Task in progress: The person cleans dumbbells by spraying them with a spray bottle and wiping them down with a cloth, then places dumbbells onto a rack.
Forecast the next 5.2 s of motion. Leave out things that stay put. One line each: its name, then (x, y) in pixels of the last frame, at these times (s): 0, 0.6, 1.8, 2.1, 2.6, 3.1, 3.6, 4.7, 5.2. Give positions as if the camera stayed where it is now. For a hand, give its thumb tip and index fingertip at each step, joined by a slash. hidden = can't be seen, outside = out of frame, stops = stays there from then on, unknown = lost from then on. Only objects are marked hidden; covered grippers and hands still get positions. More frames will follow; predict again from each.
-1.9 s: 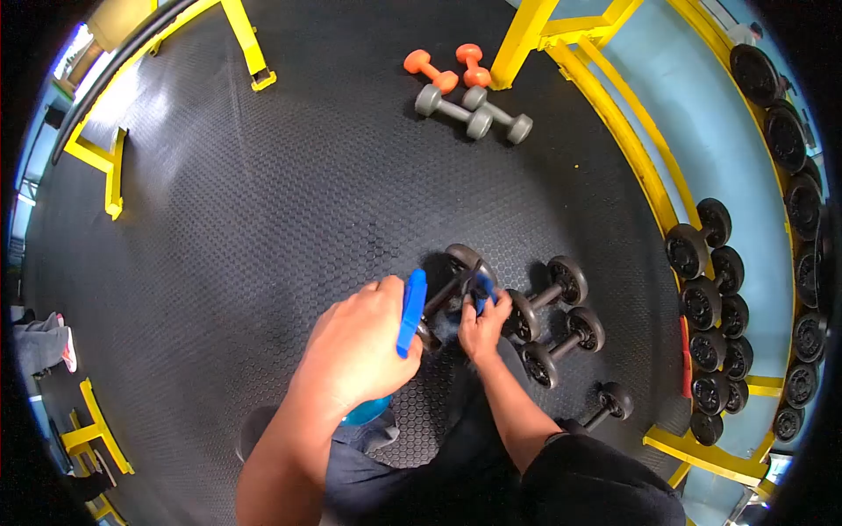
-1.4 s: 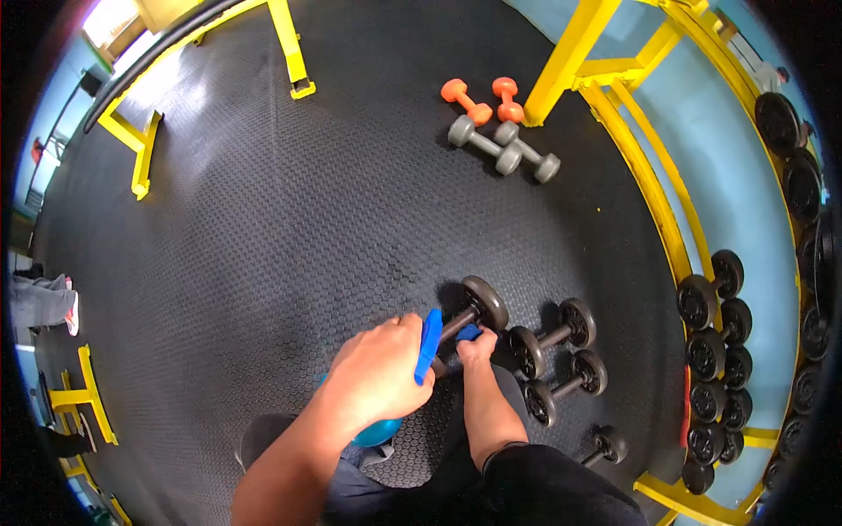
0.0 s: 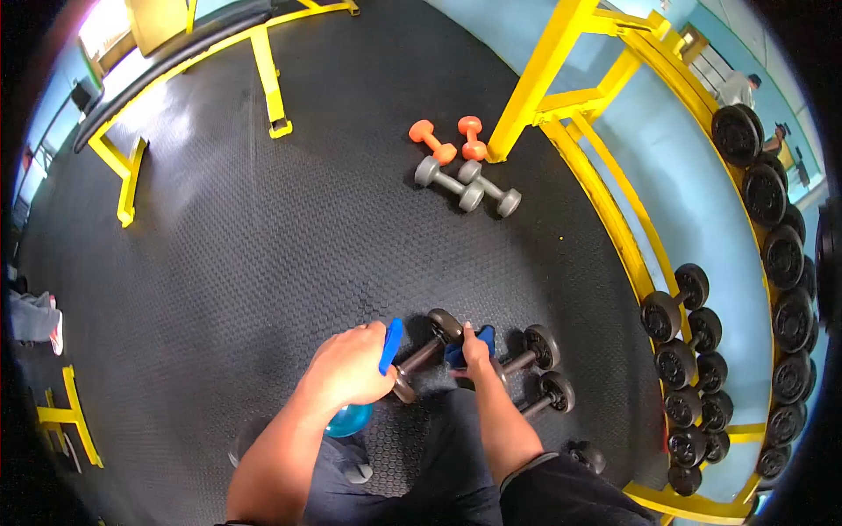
blue spray bottle: (359, 394) (342, 394) (329, 351) (338, 348) (340, 352) (334, 373) (323, 369) stops
blue cloth: (474, 346) (443, 357) (395, 342) (380, 373) (372, 398) (378, 384) (402, 359) (397, 414) (398, 413)
black plate dumbbell: (421, 355) (416, 355) (392, 381) (396, 374) (393, 372) (394, 370) (390, 389) (396, 381) (413, 381)
left hand: (384, 367)/(374, 347) (379, 363)/(373, 344) (338, 332)/(326, 306) (353, 350)/(342, 312) (339, 354)/(332, 325) (335, 365)/(310, 323) (385, 377)/(373, 342) (369, 367)/(350, 340) (362, 409)/(340, 330)
right hand: (465, 326)/(459, 340) (462, 336)/(452, 335) (405, 363)/(401, 341) (392, 424)/(377, 396) (387, 436)/(380, 417) (389, 425)/(390, 409) (402, 399)/(410, 367) (404, 422)/(411, 418) (373, 326)/(372, 336)

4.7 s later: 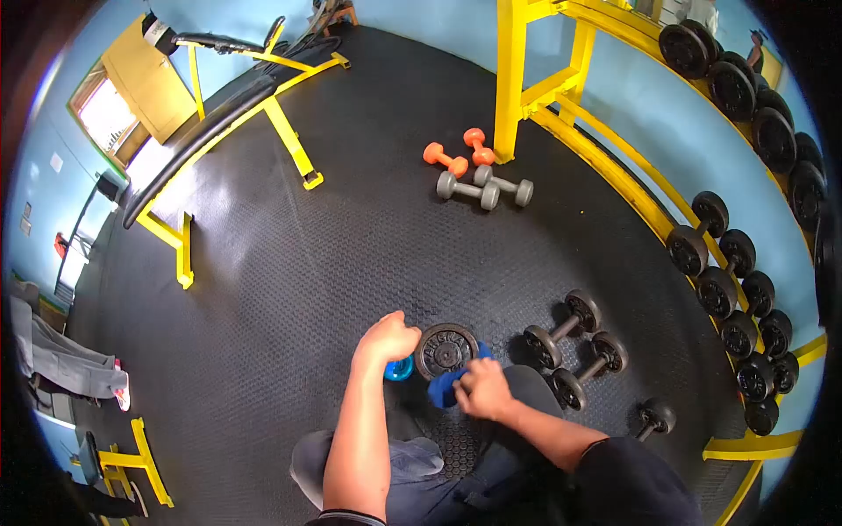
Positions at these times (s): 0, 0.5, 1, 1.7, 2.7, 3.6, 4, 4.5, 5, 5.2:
blue cloth: (451, 383) (454, 386) (456, 388) (445, 328) (449, 418) (418, 395) (408, 411) (488, 252) (598, 163) (570, 245)
black plate dumbbell: (446, 352) (464, 355) (456, 354) (440, 357) (447, 358) (443, 354) (460, 350) (534, 311) (646, 230) (666, 201)
left hand: (414, 331)/(399, 317) (387, 302)/(371, 262) (356, 291)/(346, 256) (448, 422)/(431, 384) (384, 358)/(367, 348) (433, 361)/(418, 375) (448, 399)/(433, 391) (603, 331)/(574, 309) (616, 173)/(608, 170) (588, 257)/(583, 258)
right hand: (458, 389)/(464, 385) (418, 310)/(421, 322) (448, 444)/(458, 434) (434, 347)/(449, 318) (469, 372)/(475, 397) (419, 341)/(443, 342) (447, 363)/(467, 356) (505, 312)/(483, 348) (632, 226)/(633, 228) (653, 205)/(655, 207)

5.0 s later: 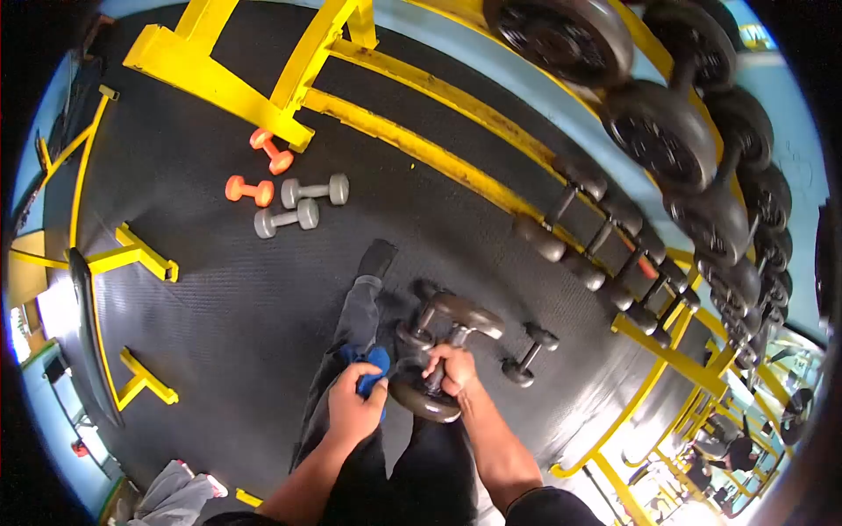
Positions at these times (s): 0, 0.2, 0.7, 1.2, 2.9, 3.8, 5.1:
blue spray bottle: (325, 388) (325, 388) (325, 388) (325, 388) (325, 388) (325, 388) (348, 419)
blue cloth: (371, 368) (388, 334) (392, 342) (390, 337) (412, 470) (406, 478) (437, 466)
black plate dumbbell: (445, 358) (487, 267) (509, 169) (485, 169) stops
black plate dumbbell: (529, 355) (529, 355) (529, 355) (529, 355) (502, 400) (413, 397) (403, 409)
left hand: (389, 384)/(382, 376) (405, 351)/(402, 348) (401, 336)/(397, 332) (398, 331)/(393, 327) (419, 468)/(414, 466) (410, 477)/(407, 474) (344, 419)/(326, 419)
right hand: (432, 350)/(432, 354) (473, 263)/(475, 262) (503, 163)/(506, 166) (508, 170)/(514, 174) (512, 411)/(514, 393) (437, 415)/(436, 412) (437, 470)/(440, 469)

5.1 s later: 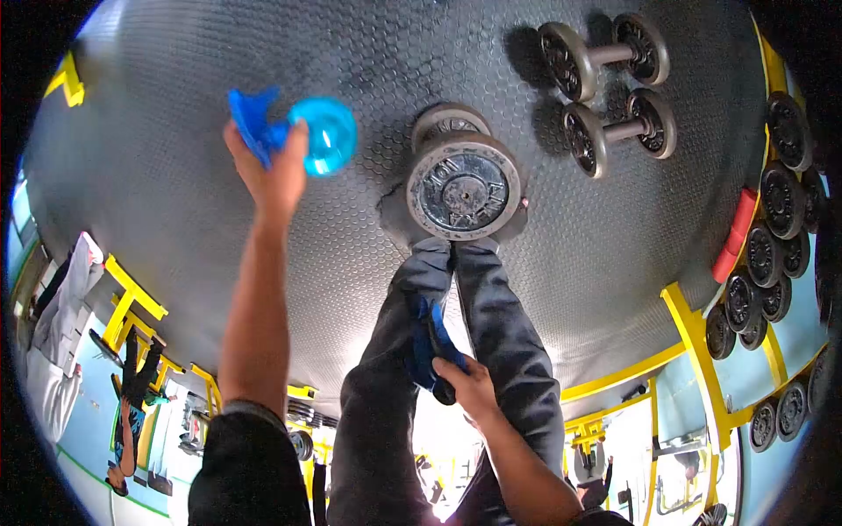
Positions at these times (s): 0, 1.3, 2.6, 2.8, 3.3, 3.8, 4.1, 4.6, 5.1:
blue spray bottle: (303, 134) (427, 372) (375, 337) (389, 338) (399, 338) (402, 335) (392, 336) (380, 329) (360, 333)
blue cloth: (435, 350) (472, 166) (461, 164) (440, 228) (446, 236) (467, 257) (518, 202) (455, 172) (548, 312)
black plate dumbbell: (459, 175) (451, 167) (443, 165) (443, 165) (446, 164) (463, 166) (477, 161) (462, 163) (464, 164)
left hand: (295, 121)/(251, 107) (433, 375)/(420, 337) (378, 347)/(361, 314) (394, 353)/(376, 310) (407, 353)/(391, 312) (413, 353)/(397, 311) (397, 351)/(381, 314) (389, 343)/(365, 307) (367, 335)/(334, 303)
right hand: (437, 361)/(434, 359) (430, 208)/(466, 161) (470, 188)/(481, 147) (450, 252)/(440, 213) (453, 263)/(449, 220) (506, 236)/(481, 227) (516, 135)/(490, 138) (438, 248)/(442, 223) (540, 312)/(565, 306)

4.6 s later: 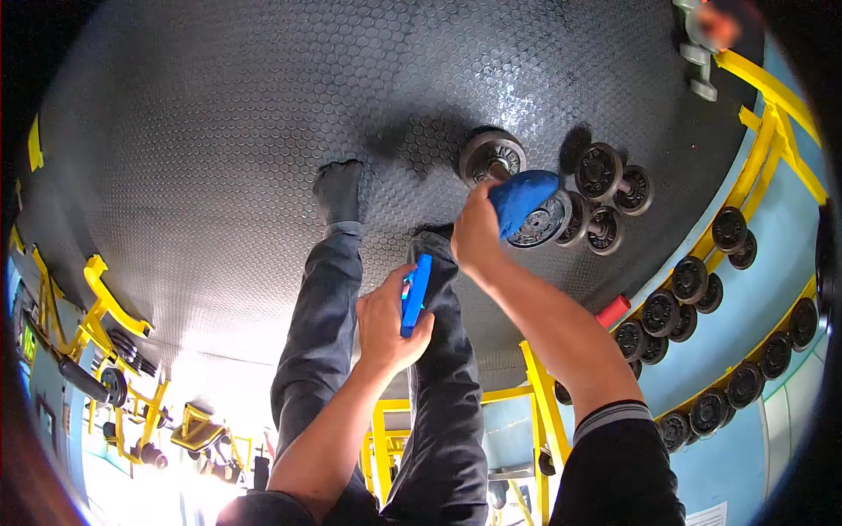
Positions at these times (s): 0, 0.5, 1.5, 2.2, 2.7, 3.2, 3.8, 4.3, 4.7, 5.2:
blue spray bottle: (413, 297) (418, 297) (424, 120) (428, 117) (428, 117) (428, 117) (420, 113) (480, 271) (469, 282) (455, 271)
blue cloth: (521, 197) (499, 326) (509, 284) (505, 249) (463, 222) (480, 209) (493, 215) (457, 194) (475, 222) (470, 240)
black plate dumbbell: (514, 191) (515, 192) (515, 192) (498, 200) (444, 205) (464, 181) (492, 185) (462, 167) (470, 180) (481, 177)
left hand: (425, 315)/(412, 270) (425, 302)/(407, 255) (387, 150)/(408, 80) (568, 209)/(532, 194) (458, 265)/(452, 259) (458, 211)/(451, 205) (417, 99)/(393, 77) (461, 251)/(479, 198) (469, 270)/(474, 240) (458, 253)/(474, 223)
right hand: (468, 243)/(476, 224) (498, 324)/(509, 325) (499, 305)/(498, 275) (530, 231)/(516, 221) (458, 207)/(451, 197) (481, 186)/(480, 184) (464, 238)/(486, 213) (430, 193)/(427, 184) (457, 242)/(450, 239) (451, 230)/(455, 216)

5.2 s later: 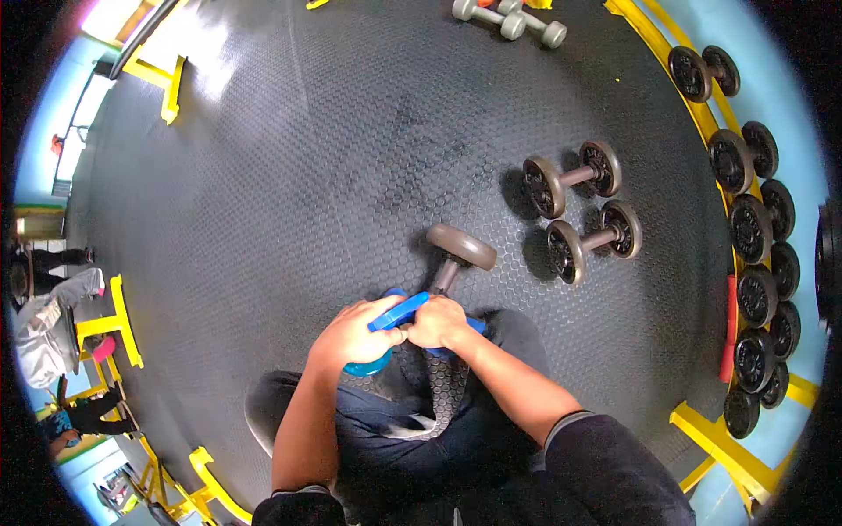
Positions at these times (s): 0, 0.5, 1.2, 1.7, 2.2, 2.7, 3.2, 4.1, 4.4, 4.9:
blue spray bottle: (376, 342) (368, 322) (369, 321) (368, 332) (390, 353) (388, 351) (383, 352) (395, 382) (386, 376) (376, 372)
blue cloth: (447, 331) (439, 298) (449, 322) (475, 260) (444, 278) (439, 308) (441, 281) (473, 268) (432, 235) (486, 262)
black plate dumbbell: (445, 279) (437, 276) (451, 285) (440, 291) (446, 287) (443, 281) (443, 282) (413, 300) (430, 292) (428, 287)
left hand: (399, 335)/(401, 303) (378, 318)/(380, 276) (386, 315)/(387, 278) (393, 320)/(388, 278) (410, 340)/(409, 309) (413, 332)/(409, 300) (405, 341)/(395, 301) (427, 356)/(421, 335) (436, 362)/(430, 340) (432, 357)/(423, 333)
right hand: (412, 328)/(421, 318) (370, 320)/(379, 308) (434, 352)/(447, 328) (446, 292)/(460, 275) (444, 286)/(461, 262) (433, 317)/(439, 305) (426, 286)/(429, 281) (478, 314)/(466, 286) (449, 280)/(444, 261) (471, 303)/(476, 289)

